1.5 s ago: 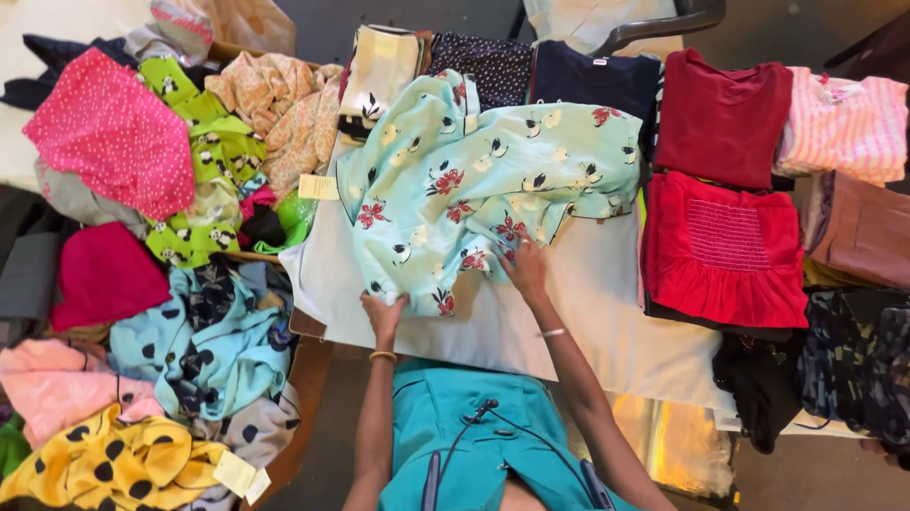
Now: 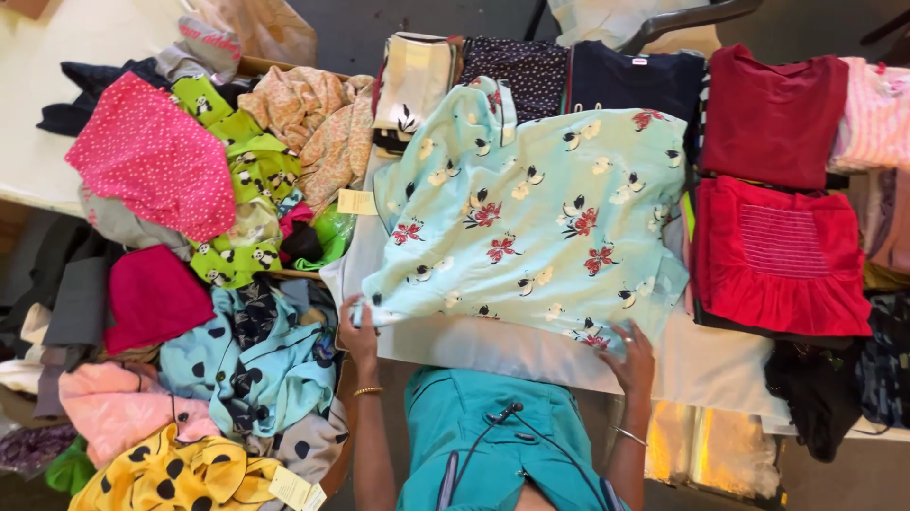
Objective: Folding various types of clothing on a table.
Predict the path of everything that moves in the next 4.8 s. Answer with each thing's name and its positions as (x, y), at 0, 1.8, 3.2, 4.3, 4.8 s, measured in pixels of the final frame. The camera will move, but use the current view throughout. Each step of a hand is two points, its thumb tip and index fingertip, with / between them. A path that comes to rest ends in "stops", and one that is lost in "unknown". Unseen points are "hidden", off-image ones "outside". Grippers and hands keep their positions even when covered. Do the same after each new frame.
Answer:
mint floral pajama shirt: (519, 220) outside (476, 225) (479, 181) (483, 252)
left hand: (368, 308)/(354, 300) outside (347, 308)/(353, 299) (336, 242)/(326, 237) (337, 335)/(335, 332)
right hand: (602, 347)/(619, 322) outside (629, 344)/(630, 343) (644, 273)/(635, 266) (650, 353)/(641, 346)

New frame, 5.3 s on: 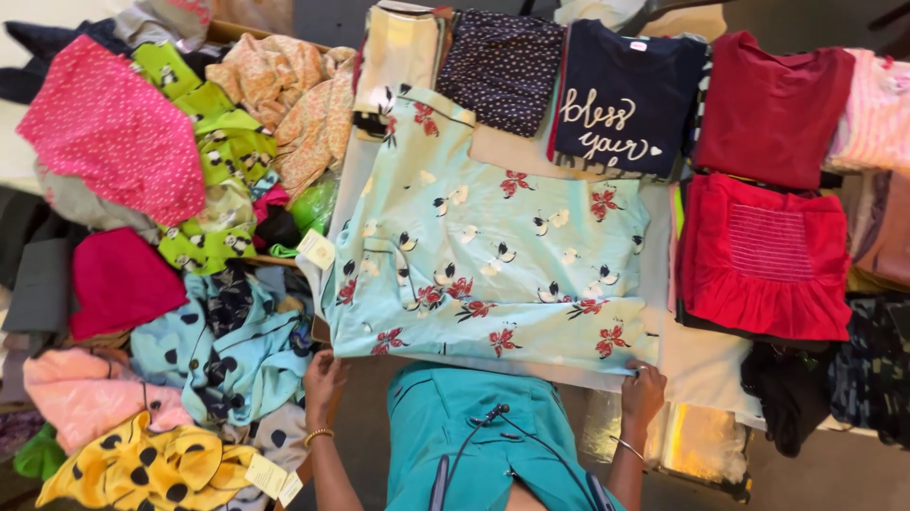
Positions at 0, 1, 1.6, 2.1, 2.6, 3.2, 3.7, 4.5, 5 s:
mint floral pajama shirt: (486, 258) (515, 251) (519, 261) (500, 280) (486, 280) (496, 263) (478, 228) (479, 235) (491, 237)
left hand: (337, 356)/(336, 353) (471, 112)/(476, 102) (418, 192)/(422, 188) (404, 295)/(392, 277) (385, 205)/(378, 188) (361, 163)/(358, 159) (390, 195)/(372, 169) (419, 273)/(393, 248) (576, 323)/(587, 309)
right hand: (638, 374)/(632, 364) (631, 195)/(628, 178) (667, 244)/(674, 238) (648, 309)/(654, 295) (584, 249)/(590, 231) (669, 230)/(673, 225) (629, 199)/(640, 180) (622, 253)/(627, 250) (645, 206)/(653, 189)

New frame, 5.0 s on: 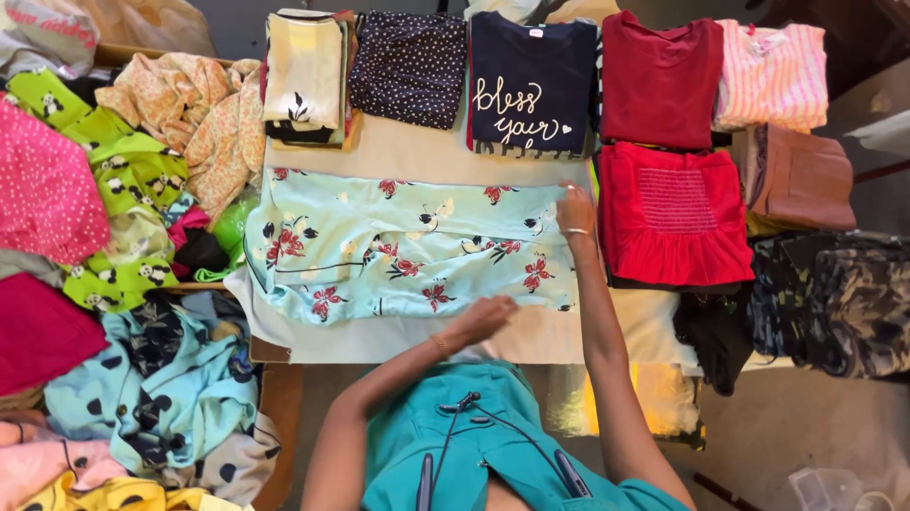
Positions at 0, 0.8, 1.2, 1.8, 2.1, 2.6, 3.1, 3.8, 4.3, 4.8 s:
mint floral pajama shirt: (415, 248) (417, 255) (419, 255) (418, 258) (413, 248) (409, 254) (374, 248) (369, 252) (378, 248) (361, 256)
left hand: (505, 323)/(514, 308) (563, 346)/(572, 320) (575, 325)/(582, 313) (564, 341)/(578, 332) (576, 342)/(590, 329) (567, 324)/(572, 317) (430, 304)/(426, 296) (425, 299)/(410, 264) (445, 264)/(452, 239) (496, 218)/(490, 219)
right hand: (557, 201)/(561, 185) (558, 198)/(574, 184) (553, 217)/(570, 197) (581, 264)/(582, 261) (582, 240)/(579, 235) (553, 220)/(568, 217) (445, 191)/(460, 173) (431, 286)/(442, 261) (470, 272)/(499, 268) (468, 308)/(493, 313)

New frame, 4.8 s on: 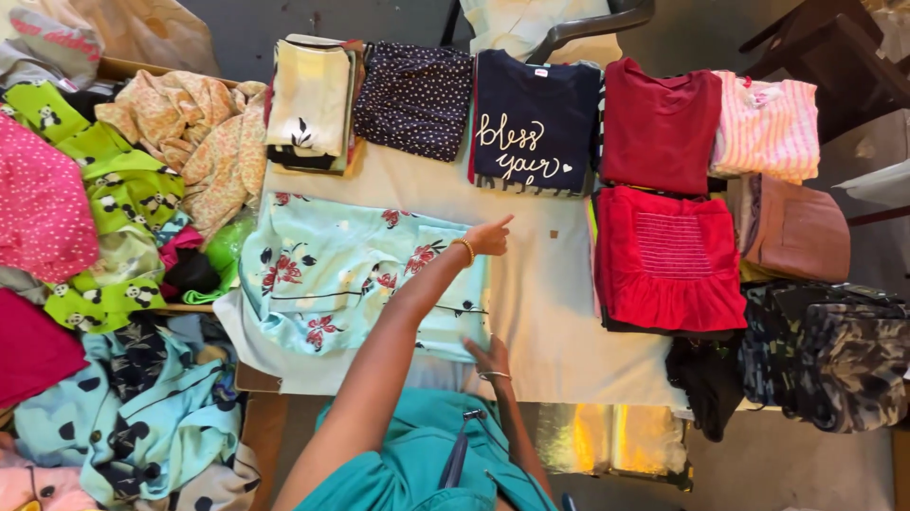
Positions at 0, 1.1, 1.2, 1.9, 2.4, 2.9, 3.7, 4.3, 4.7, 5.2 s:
mint floral pajama shirt: (367, 277) (413, 290) (411, 288) (413, 278) (442, 276) (475, 209) (438, 264) (440, 261) (443, 264) (445, 267)
left hand: (503, 247)/(496, 247) (388, 223)/(386, 228) (370, 220)/(368, 227) (489, 287)/(499, 290) (477, 207)/(473, 208) (411, 233)/(421, 226) (369, 257)/(361, 241) (393, 207)/(387, 203) (398, 202)/(398, 201) (408, 217)/(404, 208)
right hand: (470, 335)/(494, 341) (388, 351)/(396, 341) (370, 359)/(375, 345) (446, 331)/(463, 325) (477, 291)/(496, 278) (516, 291)/(513, 279) (508, 300)/(517, 293) (489, 257)/(504, 241) (498, 251)/(508, 242) (499, 263)/(512, 261)

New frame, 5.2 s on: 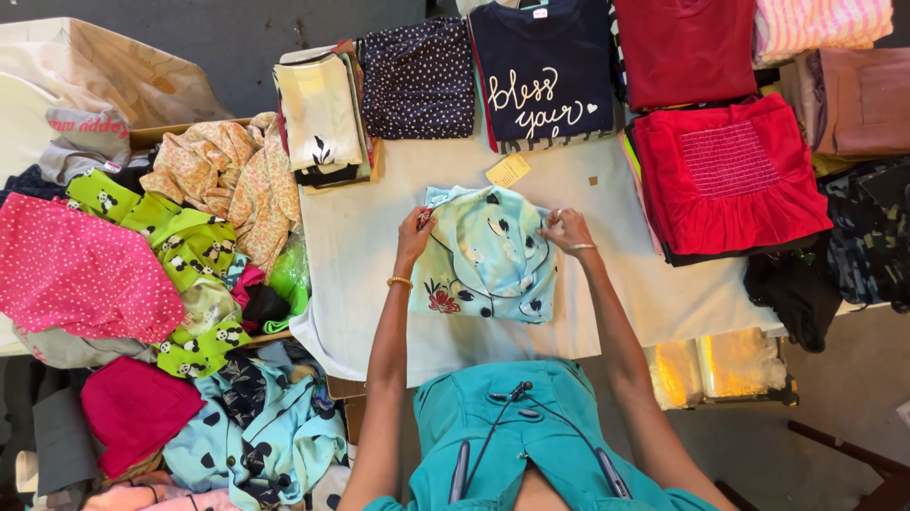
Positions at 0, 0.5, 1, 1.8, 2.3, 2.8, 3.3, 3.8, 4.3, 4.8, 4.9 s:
mint floral pajama shirt: (485, 254) (486, 259) (492, 248) (498, 242) (510, 249) (635, 259) (651, 258) (653, 162) (592, 204) (597, 206) (596, 223)
left hand: (436, 217)/(429, 209) (437, 218)/(421, 206) (437, 251)/(406, 240) (448, 274)/(416, 258) (455, 293)/(453, 285) (538, 288)/(533, 278) (555, 292)/(545, 279) (565, 212)/(549, 186) (532, 261)/(516, 255) (546, 233)/(527, 227) (545, 247)/(538, 238)
right hand: (537, 234)/(549, 228) (555, 234)/(555, 225) (550, 243)/(570, 235) (540, 284)/(552, 282) (564, 283)/(563, 282) (708, 261)/(691, 251) (719, 260)/(703, 252) (726, 172)/(716, 162) (648, 242)/(650, 235) (637, 233)/(641, 224) (648, 236)/(642, 233)

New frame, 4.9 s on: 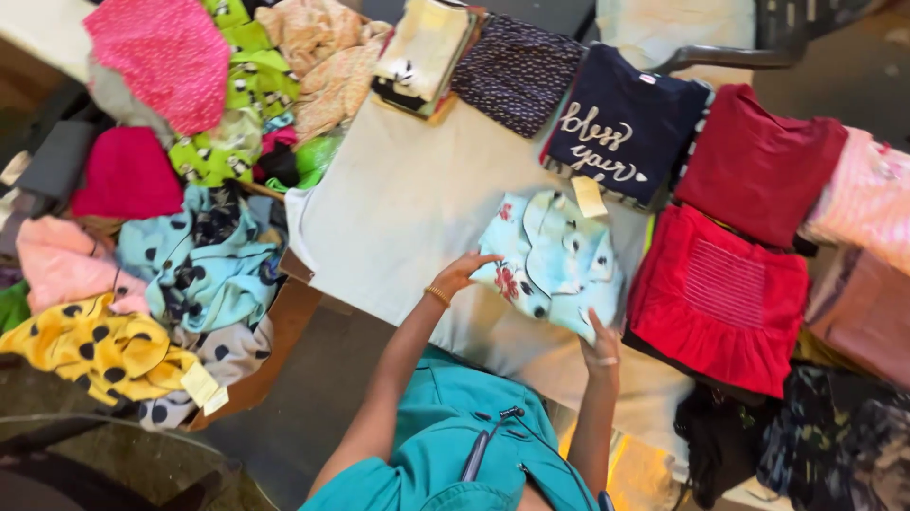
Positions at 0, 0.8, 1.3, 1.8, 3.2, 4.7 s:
mint floral pajama shirt: (549, 263) (389, 143) (367, 162) (374, 159) stops
light blue garment with dark polka dots: (199, 263) (199, 263) (199, 263) (199, 263) (199, 263) outside
left hand: (499, 259)/(501, 251) (318, 167)/(323, 156) (313, 183)/(305, 164) (293, 225)/(281, 214) (231, 229)/(236, 220) (7, 234)/outside
right hand: (593, 311)/(592, 309) (442, 220)/(448, 215) (411, 225)/(420, 233) (414, 247)/(418, 249) (255, 241)/(249, 202) (181, 271)/(176, 220)

